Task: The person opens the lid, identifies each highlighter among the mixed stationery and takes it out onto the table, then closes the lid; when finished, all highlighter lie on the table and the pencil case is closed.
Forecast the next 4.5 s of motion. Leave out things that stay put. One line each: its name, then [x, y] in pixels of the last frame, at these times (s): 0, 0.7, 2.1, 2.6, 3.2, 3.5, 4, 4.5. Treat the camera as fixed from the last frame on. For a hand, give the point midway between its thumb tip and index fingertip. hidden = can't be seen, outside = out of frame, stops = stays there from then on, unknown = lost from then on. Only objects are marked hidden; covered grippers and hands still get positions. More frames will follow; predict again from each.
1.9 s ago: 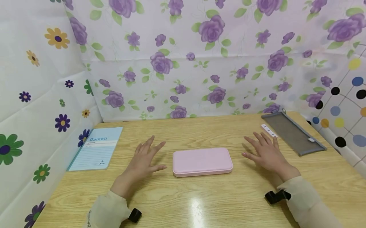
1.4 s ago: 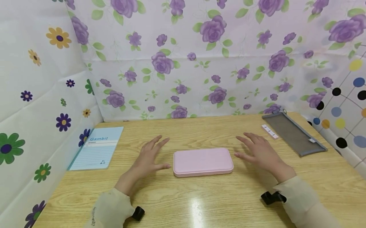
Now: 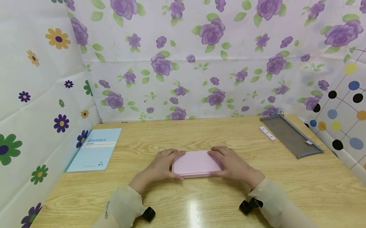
left hand: [183, 164] [183, 164] [182, 164] [182, 164] [175, 163] [172, 163] [174, 166] [176, 164]
right hand: [206, 161] [206, 161] [206, 160] [206, 158] [209, 153] [211, 151] [212, 146] [215, 138]

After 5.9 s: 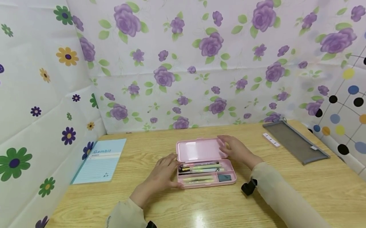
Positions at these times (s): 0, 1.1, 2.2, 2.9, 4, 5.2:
white and yellow highlighter: [205, 170] [205, 170] [205, 170] [205, 170] [205, 170] [211, 162]
right hand: [216, 141] [214, 145] [221, 150] [220, 166] [218, 168] [224, 162]

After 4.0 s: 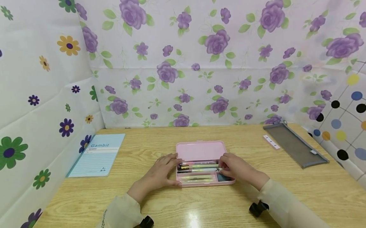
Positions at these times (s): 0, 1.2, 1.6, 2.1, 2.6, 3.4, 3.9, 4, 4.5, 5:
white and yellow highlighter: [205, 170] [212, 162] [224, 155] [239, 151] [244, 154] [246, 156] stops
right hand: [218, 168] [224, 162] [234, 156] [246, 153] [253, 155] [253, 158] [253, 152] [252, 151] [242, 148] [228, 153]

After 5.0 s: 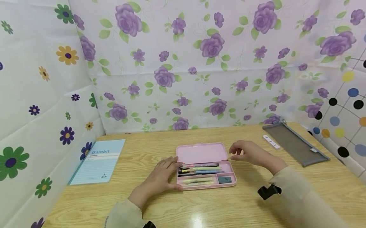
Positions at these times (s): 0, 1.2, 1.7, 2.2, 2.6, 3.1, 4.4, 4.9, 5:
pale yellow highlighter: [207, 168] [206, 169] [206, 168] [207, 168] [209, 165] [218, 159] [246, 158] [247, 162] [247, 162]
right hand: [228, 155] [214, 167] [214, 168] [215, 167] [218, 165] [227, 160] [254, 160] [255, 163] [255, 164]

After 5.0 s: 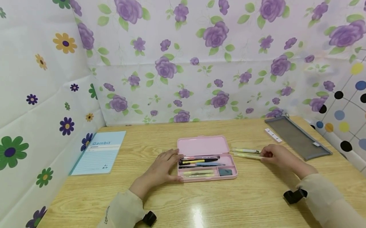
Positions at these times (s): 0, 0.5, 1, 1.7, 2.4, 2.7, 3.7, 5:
right hand: [256, 158] [257, 158] [258, 156] [249, 145] [228, 147] [221, 150] [209, 159] [214, 154]

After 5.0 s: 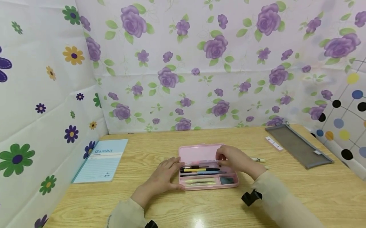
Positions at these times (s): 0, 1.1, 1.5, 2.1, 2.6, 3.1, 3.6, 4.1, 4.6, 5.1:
pink highlighter: [205, 161] [230, 158] [238, 159] [249, 163] [251, 166] stops
right hand: [215, 161] [237, 158] [247, 160] [256, 165] [259, 168] [259, 169] [259, 170] [259, 168] [254, 161] [243, 157]

